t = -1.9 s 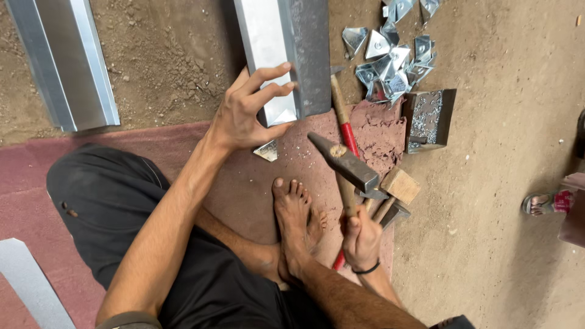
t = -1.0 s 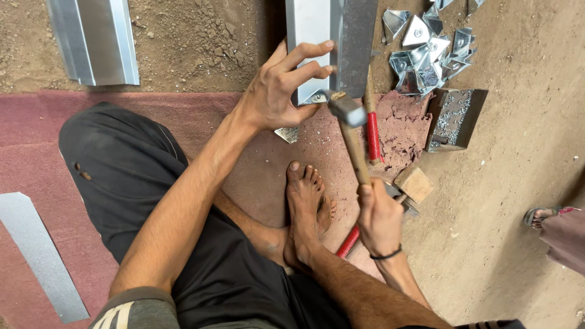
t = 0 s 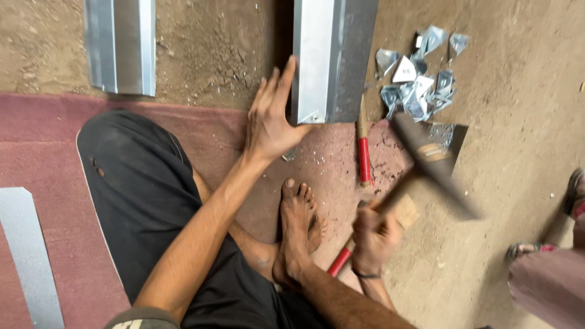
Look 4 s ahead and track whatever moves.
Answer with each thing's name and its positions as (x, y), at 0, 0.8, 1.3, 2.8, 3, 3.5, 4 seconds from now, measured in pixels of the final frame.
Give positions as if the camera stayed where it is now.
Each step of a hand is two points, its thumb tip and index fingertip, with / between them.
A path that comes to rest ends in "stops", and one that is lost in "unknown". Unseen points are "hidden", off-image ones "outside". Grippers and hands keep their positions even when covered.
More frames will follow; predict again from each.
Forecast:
hammer with plain wooden handle: (407, 178) (359, 155) (345, 170) stops
long folded sheet-metal channel: (316, 55) (321, 54) (334, 27) (332, 58) (331, 59) (342, 56) (371, 93)
left hand: (323, 117)/(288, 57) (319, 106)/(297, 57) (323, 103)/(351, 67) (324, 103)/(344, 70) (325, 104)/(345, 69) (335, 86)/(348, 42) (393, 72)/(379, 62)
right hand: (372, 211)/(368, 212) (374, 201)/(362, 204) (426, 152)/(425, 150) (377, 140)/(386, 134) (351, 129)/(365, 115) (347, 119)/(379, 86) (352, 127)/(398, 82)

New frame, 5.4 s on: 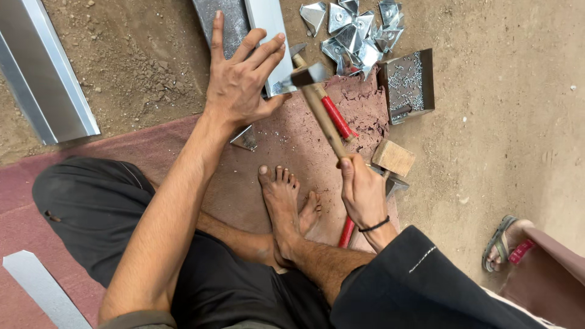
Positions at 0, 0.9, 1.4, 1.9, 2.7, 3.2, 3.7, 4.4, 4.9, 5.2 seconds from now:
hammer with plain wooden handle: (322, 114) (396, 154) (466, 116) (506, 176) (319, 155) (314, 160) stops
hammer with red-taped handle: (324, 99) (324, 99) (324, 99) (324, 99) (324, 99) (316, 76) (349, 94) (293, 119) (316, 110) (337, 132)
long folded sheet-metal channel: (269, 37) (278, 66) (272, 43) (274, 47) (273, 40) (262, 42) (250, 46) (247, 48) (235, 7) outside
left hand: (287, 94)/(276, 51) (282, 93)/(279, 52) (281, 95)/(281, 46) (285, 95)/(281, 44) (284, 107)/(280, 47) (322, 3)/(291, 22) (313, 31)/(275, 22) (316, 30)/(269, 14) (304, 18)/outside outside
right hand: (353, 166)/(346, 170) (356, 176)/(348, 178) (404, 183)/(397, 181) (455, 197)/(434, 192) (331, 192)/(328, 199) (326, 111)/(338, 102) (361, 149)/(361, 136) (327, 127)/(329, 109) (343, 121)/(346, 103) (339, 156)/(346, 140)

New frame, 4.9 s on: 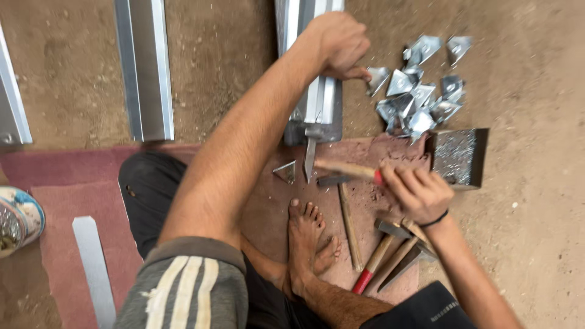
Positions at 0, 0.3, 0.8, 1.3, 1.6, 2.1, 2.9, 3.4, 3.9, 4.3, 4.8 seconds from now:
hammer with red-taped handle: (356, 171) (372, 185) (365, 182) (365, 183) (363, 186) (364, 190) stops
long folded sheet-metal channel: (309, 59) outside outside outside (21, 23) (33, 19) stops
long folded sheet-metal channel: (144, 69) (144, 69) (144, 69) (144, 69) (144, 69) (144, 69) outside outside (267, 19) (230, 83) (227, 79)
left hand: (367, 81)/(334, 57) (320, 56)/(281, 15) (161, 122)/(128, 100) (5, 81)/outside (66, 88)/(17, 74) outside (179, 82)/(135, 60) (208, 107)/(200, 71) (377, 97)/(362, 63) (343, 90)/(318, 64) (340, 89)/(326, 53)
right hand: (381, 178)/(388, 162) (370, 207)/(381, 194) (360, 197)/(373, 184) (364, 198)/(382, 186) (364, 202)/(384, 187) (361, 208)/(382, 194) (358, 215)/(379, 200) (352, 218)/(374, 203) (389, 186)/(397, 170) (412, 95)/(428, 73) (423, 89)/(433, 65)

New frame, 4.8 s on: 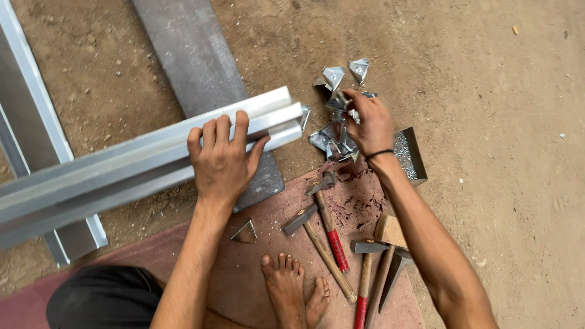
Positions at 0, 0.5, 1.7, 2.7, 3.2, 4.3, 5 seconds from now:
hammer with red-taped handle: (327, 221) (327, 221) (327, 221) (327, 221) (327, 221) (328, 221) (371, 215)
long folded sheet-metal channel: (146, 169) (139, 164) (139, 164) (122, 177) (82, 207) (113, 214) (117, 212)
triangular metal corner bracket: (350, 110) (272, 190) (259, 184) (314, 106) (314, 126) (275, 143) (273, 142)
left hand: (267, 140)/(241, 114) (271, 225)/(264, 165) (267, 195)/(244, 164) (293, 133)/(278, 97) (307, 145)/(302, 118) (270, 160)/(265, 135) (268, 159)/(256, 136)
right hand: (345, 112)/(344, 90) (299, 193)/(286, 185) (284, 178)/(286, 161) (314, 121)/(318, 90) (317, 138)/(310, 113) (323, 250)/(342, 235) (379, 247)/(373, 251)

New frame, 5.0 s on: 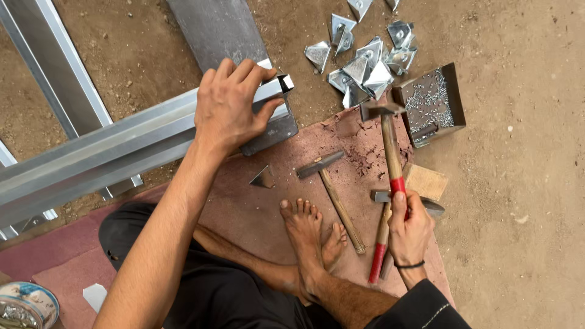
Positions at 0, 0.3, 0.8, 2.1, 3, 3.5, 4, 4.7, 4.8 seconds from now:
hammer with red-taped handle: (393, 163) (357, 143) (352, 136) (328, 129) (329, 122) (336, 131) (338, 134) (320, 125) (338, 118)
long folded sheet-metal channel: (137, 151) (138, 153) (138, 148) (137, 146) (120, 149) (135, 154) (142, 150) stops
right hand: (400, 196)/(394, 200) (359, 175)/(353, 178) (344, 170)/(344, 169) (350, 166)/(338, 174) (348, 157)/(335, 173) (345, 174)/(355, 154) (343, 171)/(353, 143) (344, 166)/(340, 143) (347, 167)/(342, 145)

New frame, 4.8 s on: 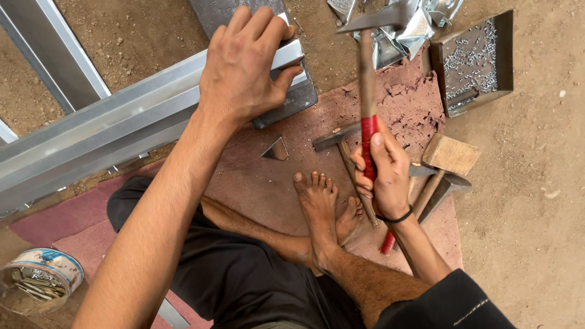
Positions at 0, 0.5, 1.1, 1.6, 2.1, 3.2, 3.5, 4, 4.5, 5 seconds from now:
hammer with plain wooden handle: (350, 166) (350, 166) (350, 166) (350, 166) (350, 166) (350, 166) (350, 166) (350, 166) (401, 155) (341, 146)
hammer with red-taped handle: (367, 87) (397, 81) (345, 69) (353, 91) (365, 128) (363, 133) stops
long folded sheet-metal channel: (142, 119) (131, 124) (135, 124) (131, 126) (164, 112) (283, 41) (267, 55) (252, 83) (265, 81) (263, 83)
triangular metal corner bracket: hidden hidden hidden hidden hidden hidden (274, 78) (275, 121) stops
left hand: (295, 72)/(283, 38) (288, 71)/(276, 44) (286, 72)/(275, 44) (287, 69)/(276, 43) (314, 54)/(282, 56) (279, 68)/outside (277, 89)/(257, 32) (281, 127)/(267, 94) (287, 119)/(276, 92) (284, 119)/(271, 92)
right hand: (371, 142)/(365, 114) (367, 128)/(373, 139) (340, 118)/(355, 122) (346, 134)/(357, 141) (365, 153)/(373, 153) (495, 65)/(495, 62) (293, 125)/(295, 119) (332, 156)/(347, 139) (386, 203)/(373, 199) (369, 198)/(367, 200)

